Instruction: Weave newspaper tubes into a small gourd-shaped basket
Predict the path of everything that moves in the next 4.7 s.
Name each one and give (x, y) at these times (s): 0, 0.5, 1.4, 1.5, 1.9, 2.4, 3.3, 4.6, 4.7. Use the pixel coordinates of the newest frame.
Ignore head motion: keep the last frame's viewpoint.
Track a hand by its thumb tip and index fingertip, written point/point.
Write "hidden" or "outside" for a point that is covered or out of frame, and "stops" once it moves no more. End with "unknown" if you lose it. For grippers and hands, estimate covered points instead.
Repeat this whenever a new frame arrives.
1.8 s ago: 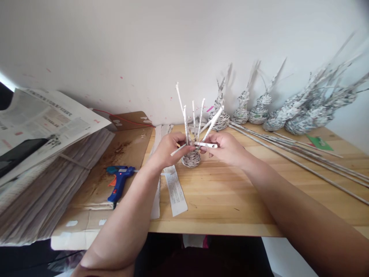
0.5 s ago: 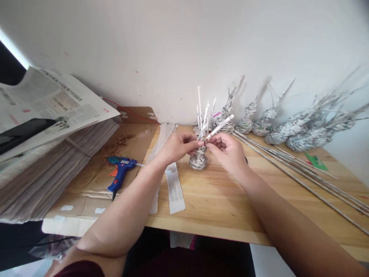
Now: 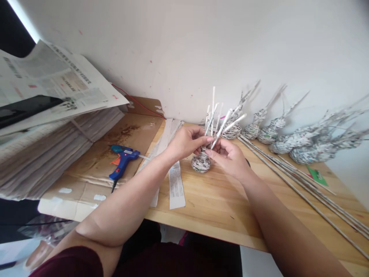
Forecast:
woven newspaper basket with splayed white spokes: (202, 155) (204, 154) (208, 154) (208, 155) (208, 156) (207, 155) (210, 156) (211, 151) (210, 151)
left hand: (217, 139)/(206, 143) (205, 145)/(206, 144) (211, 145)/(209, 145) (210, 146)/(209, 144) (211, 149)/(209, 141) (216, 145)/(205, 145) (208, 146)/(208, 144) (210, 150)/(217, 138) (210, 150)/(216, 140)
right hand: (206, 151)/(208, 147) (209, 149)/(212, 148) (213, 145)/(219, 142) (212, 144)/(223, 144) (212, 147)/(217, 145) (211, 154)/(214, 147) (213, 150)/(213, 145) (213, 145)/(215, 145) (212, 144)/(214, 145)

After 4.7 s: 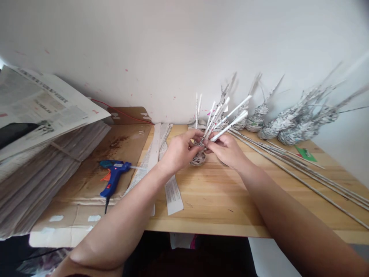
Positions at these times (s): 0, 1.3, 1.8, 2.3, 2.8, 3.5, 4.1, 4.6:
left hand: (200, 148)/(204, 136) (195, 144)/(195, 143) (194, 144)/(195, 144) (194, 145)/(198, 144) (201, 141)/(197, 145) (192, 139)/(193, 141) (201, 142)/(197, 138) (201, 142)/(198, 141)
right hand: (200, 142)/(203, 142) (199, 144)/(200, 142) (199, 144)/(198, 145) (197, 148)/(200, 147) (197, 149)/(201, 146) (196, 151)/(197, 145) (199, 146)/(200, 144) (199, 148)/(202, 145)

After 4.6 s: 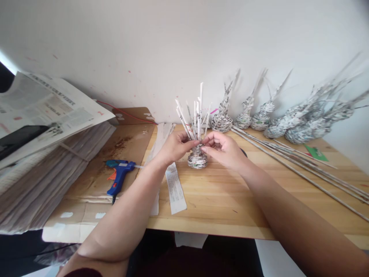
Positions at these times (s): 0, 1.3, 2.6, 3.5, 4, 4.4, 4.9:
left hand: (203, 142)/(200, 141) (203, 146)/(199, 143) (200, 143)/(198, 141) (204, 151)/(199, 147) (206, 153)/(199, 149) (206, 151)/(201, 146) (201, 147)/(200, 145)

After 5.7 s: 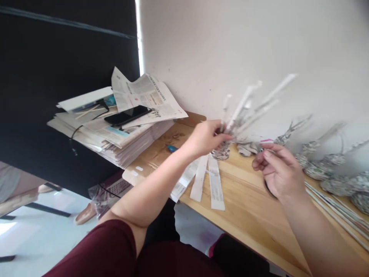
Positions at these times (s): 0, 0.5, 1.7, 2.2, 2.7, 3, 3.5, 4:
woven newspaper basket with splayed white spokes: (223, 142) (152, 153) (225, 157) (235, 143) (234, 134) (251, 143) (236, 153) (239, 155)
blue hot glue gun: (172, 149) (177, 156) hidden hidden outside outside (292, 151) (276, 162)
left hand: (232, 137)/(227, 137) (150, 143)/(149, 146) (227, 151)/(215, 147) (244, 137)/(230, 130) (239, 129)/(232, 126) (252, 138)/(247, 138) (237, 146)/(235, 146) (237, 147)/(237, 148)
right hand: (257, 152)/(256, 148) (172, 159)/(184, 171) unknown

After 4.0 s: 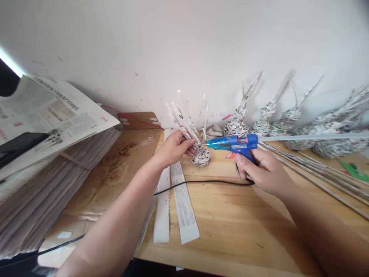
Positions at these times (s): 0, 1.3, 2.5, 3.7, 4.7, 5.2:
woven newspaper basket with splayed white spokes: (200, 150) (204, 150) (202, 146) (187, 145) (193, 150) (198, 156)
blue hot glue gun: (239, 145) (234, 148) (244, 140) (228, 157) (256, 166) (256, 174)
left hand: (195, 140)/(196, 142) (202, 144)/(198, 146) (199, 138)/(193, 143) (184, 135)/(181, 135) (190, 138)/(186, 138) (197, 143)/(193, 143)
right hand: (231, 154)/(234, 162) (230, 159)/(241, 169) (238, 148)/(241, 158) (228, 154)/(222, 161) (258, 158)/(255, 177) (244, 155)/(254, 167)

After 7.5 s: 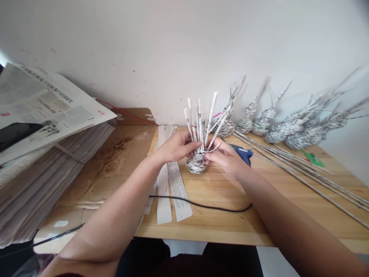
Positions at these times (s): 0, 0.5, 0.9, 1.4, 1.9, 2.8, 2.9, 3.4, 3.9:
left hand: (205, 146)/(200, 144) (208, 147)/(200, 145) (205, 146)/(199, 142) (204, 152)/(199, 147) (206, 153)/(200, 150) (202, 164)/(208, 150) (202, 163)/(208, 148) (202, 162)/(207, 142) (201, 160)/(199, 142)
right hand: (203, 155)/(204, 146) (197, 155)/(201, 147) (199, 158)/(199, 147) (200, 163)/(200, 152) (202, 164)/(202, 158) (203, 163)/(204, 158) (203, 163)/(203, 158) (203, 161)/(202, 155) (202, 159)/(202, 153)

